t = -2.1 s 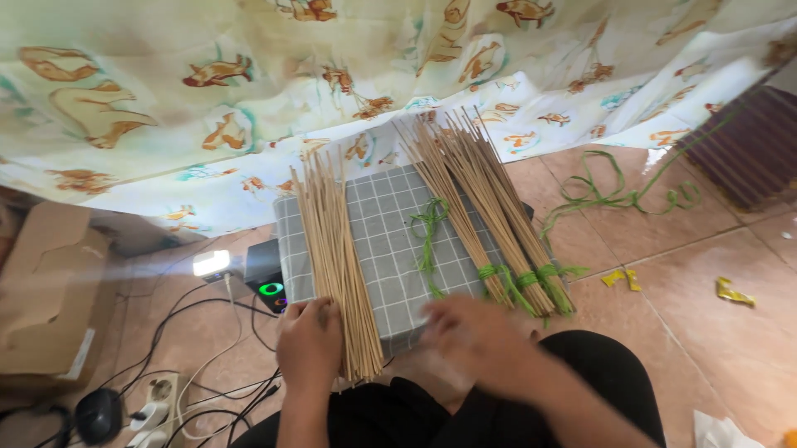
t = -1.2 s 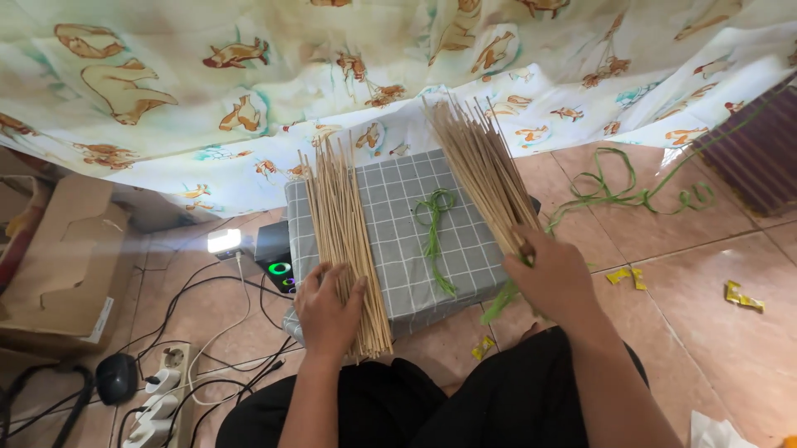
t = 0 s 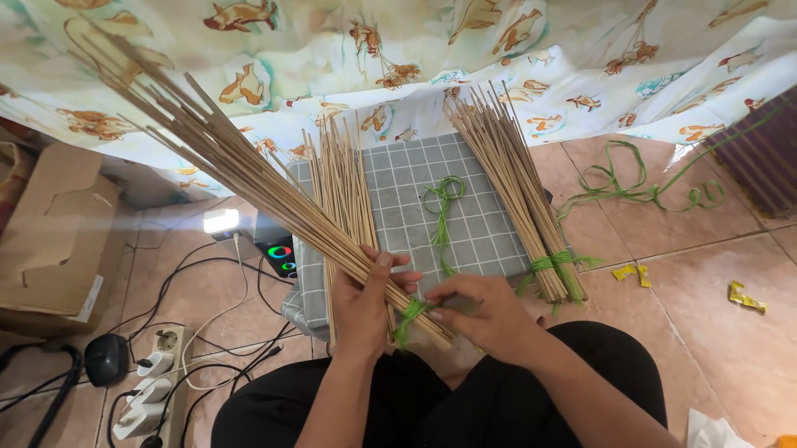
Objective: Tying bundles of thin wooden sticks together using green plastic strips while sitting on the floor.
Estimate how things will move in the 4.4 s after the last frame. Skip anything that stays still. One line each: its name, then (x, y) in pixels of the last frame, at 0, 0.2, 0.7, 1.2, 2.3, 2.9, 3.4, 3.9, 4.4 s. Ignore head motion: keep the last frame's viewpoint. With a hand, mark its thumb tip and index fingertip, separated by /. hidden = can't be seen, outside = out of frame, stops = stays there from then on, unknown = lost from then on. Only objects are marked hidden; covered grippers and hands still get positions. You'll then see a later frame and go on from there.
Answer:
bundle of thin wooden sticks: (280, 205) (274, 208) (283, 212) (255, 213) (310, 233) (277, 239) (260, 199) (250, 237) (397, 244)
green plastic strip: (410, 316) (405, 322) (406, 321) (401, 299) (430, 302) (403, 288) (440, 303) (482, 208) (490, 225)
left hand: (385, 261)/(379, 255) (382, 260)/(380, 264) (383, 257)/(386, 264) (371, 254)/(367, 260) (371, 247)/(373, 247) (343, 248)/(337, 241) (383, 257)/(380, 248) (335, 257)/(340, 250) (418, 273)/(424, 280)
right hand: (440, 318)/(429, 300) (436, 317)/(431, 310) (435, 314)/(429, 308) (426, 329)/(417, 291) (464, 341)/(471, 334) (476, 271)/(464, 268) (425, 323)/(418, 304) (470, 214)/(484, 184) (424, 331)/(409, 325)

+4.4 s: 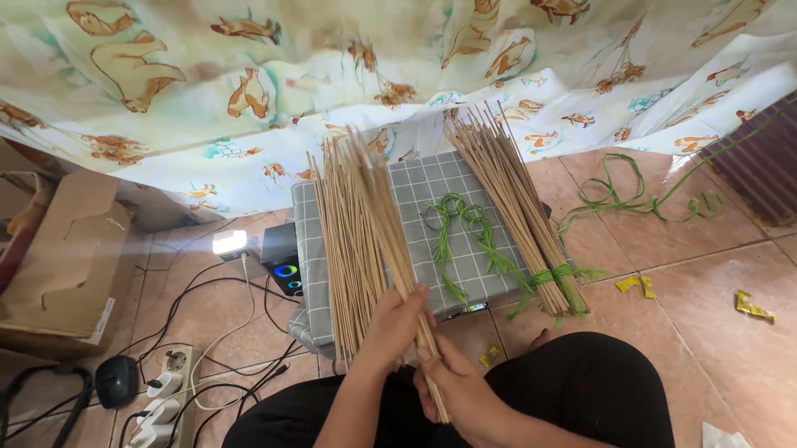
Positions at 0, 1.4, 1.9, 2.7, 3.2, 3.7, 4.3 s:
bundle of thin wooden sticks: (398, 261) (392, 243) (392, 243) hidden hidden hidden hidden
bundle of thin wooden sticks: (530, 212) (530, 212) (530, 212) (530, 212) (529, 210) (564, 211) (347, 247)
green plastic strip: (567, 275) (567, 275) (567, 275) (567, 275) (562, 244) (546, 290) (509, 392)
left hand: (420, 289)/(426, 297) (388, 285)/(383, 267) (395, 283)/(388, 265) (382, 283)/(382, 271) (385, 283)/(385, 273) (384, 279)/(382, 266) (433, 288)/(438, 284)
right hand: (426, 348)/(411, 342) (444, 352)/(442, 338) (445, 346)/(443, 339) (522, 318)/(486, 298) (551, 261)/(560, 232) (603, 290)/(625, 248) (476, 330)/(452, 307)

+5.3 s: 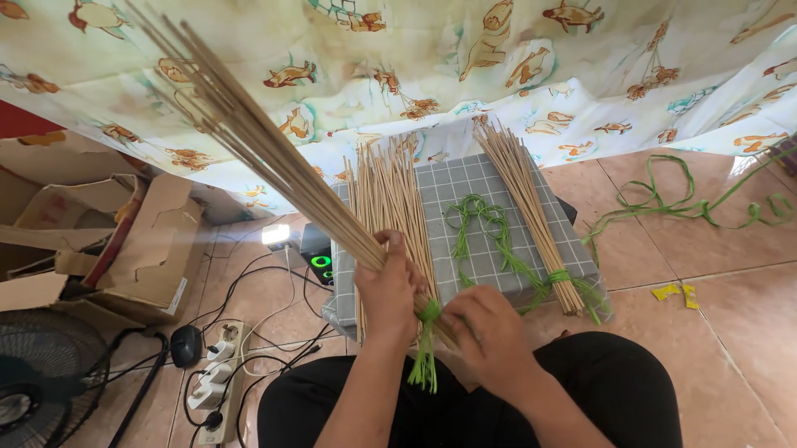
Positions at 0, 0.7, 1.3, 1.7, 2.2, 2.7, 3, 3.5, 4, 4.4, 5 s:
bundle of thin wooden sticks: (311, 199) (330, 197) (346, 214) (325, 218) (291, 201) (290, 201) (291, 190) (275, 210) (277, 248) (384, 246) (415, 232)
green plastic strip: (427, 326) (442, 319) (431, 319) (421, 337) (423, 308) (434, 304) (433, 310) (419, 320) (485, 218) (517, 257) (517, 257)
left hand: (395, 236)/(394, 236) (402, 236)/(399, 243) (392, 239)/(388, 223) (374, 240)/(390, 252) (364, 236)/(385, 256) (371, 232)/(391, 253) (372, 238)/(395, 258) (354, 240)/(366, 252) (338, 269)/(357, 292) (413, 261)/(423, 281) (409, 270)/(399, 253)
right hand: (451, 324)/(445, 316) (440, 316)/(434, 306) (451, 351)/(469, 352) (437, 291)/(425, 279) (407, 323)/(414, 278) (414, 321)/(419, 272) (410, 309)/(407, 300) (413, 332)/(418, 328) (461, 242)/(500, 200) (427, 328)/(413, 329) (441, 281)/(430, 295)

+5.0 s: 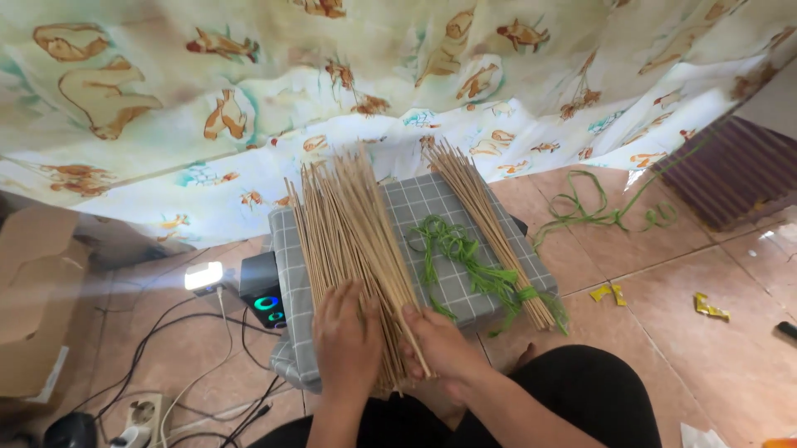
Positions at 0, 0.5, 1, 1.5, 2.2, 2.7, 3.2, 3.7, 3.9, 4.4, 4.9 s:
bundle of thin wooden sticks: (380, 255) (372, 263) (366, 265) hidden hidden hidden hidden hidden hidden hidden hidden
left hand: (374, 300)/(359, 280) (377, 296)/(358, 276) (369, 304)/(348, 288) (364, 298)/(349, 287) (367, 297)/(340, 283) (361, 294)/(335, 285) (362, 299)/(338, 286) stops
right hand: (409, 306)/(398, 323) (402, 296)/(383, 318) (392, 311)/(404, 283) (407, 292)/(408, 276) (426, 296)/(422, 291) (460, 341)/(463, 337) (475, 331)/(478, 329) (479, 337)/(480, 333) (477, 338)/(479, 335) (519, 256)/(518, 246) (508, 270)/(526, 235)

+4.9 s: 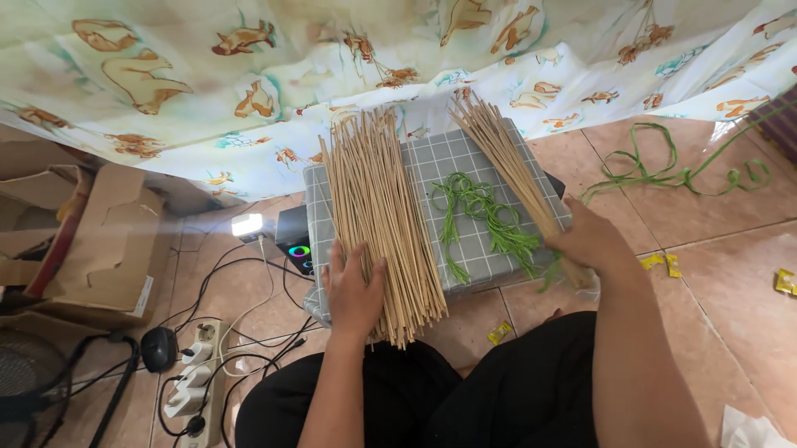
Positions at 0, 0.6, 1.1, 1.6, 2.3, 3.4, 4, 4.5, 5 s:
bundle of thin wooden sticks: (529, 195) (553, 182) (480, 198) (321, 226) (292, 207) (319, 216) (299, 224) (248, 223) (241, 223)
green plastic strip: (552, 268) (568, 292) (557, 332) (412, 329) (399, 326) (431, 291) (418, 314) (396, 300) (427, 301)
left hand: (381, 258)/(364, 244) (388, 253)/(367, 219) (415, 256)/(408, 236) (380, 251)/(379, 249) (368, 246)/(365, 230) (386, 243)/(379, 239) (372, 242)/(367, 230) (332, 233)/(331, 230) (351, 239)/(358, 240)
right hand: (539, 240)/(568, 204) (581, 247)/(586, 204) (547, 274)/(530, 237) (428, 299)/(409, 278) (423, 315)/(417, 310) (439, 278)/(440, 269) (488, 320)/(425, 312) (482, 280)/(460, 257) (407, 322)/(412, 275)

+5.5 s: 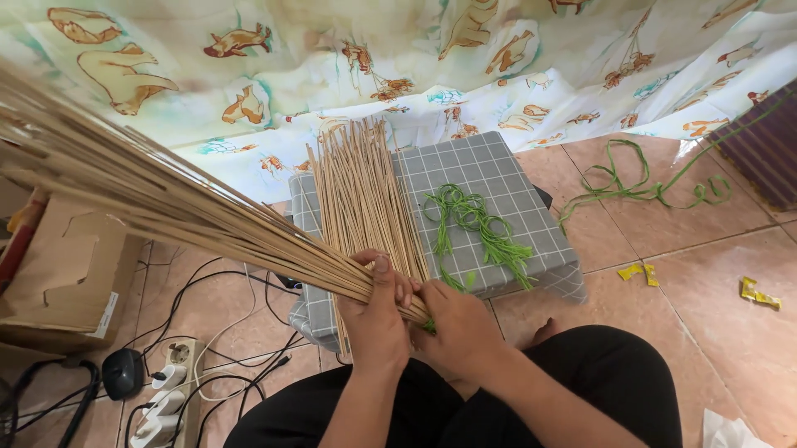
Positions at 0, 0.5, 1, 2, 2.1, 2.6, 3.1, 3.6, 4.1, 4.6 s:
bundle of thin wooden sticks: (230, 227) (174, 298) (225, 248) (415, 254) (413, 249) (423, 224) (417, 228) (408, 227) hidden hidden
green plastic strip: (430, 325) (462, 284) (479, 244) (493, 252) stops
left hand: (384, 261)/(383, 259) (257, 259)/(257, 260) (345, 255)/(348, 252) (429, 275)/(417, 268) (420, 272)/(395, 254) (403, 260)/(388, 242) (413, 259)/(405, 244) (407, 266)/(402, 248) (418, 262)/(402, 244) (370, 254)/(356, 239)
right hand: (416, 335)/(415, 303) (464, 291)/(465, 283) (458, 252)/(472, 228) (426, 338)/(423, 345) (428, 330)/(424, 334) (428, 284)/(426, 291) (421, 259)/(422, 270) (418, 269)/(433, 260) (435, 264)/(445, 247) (431, 264)/(434, 245)

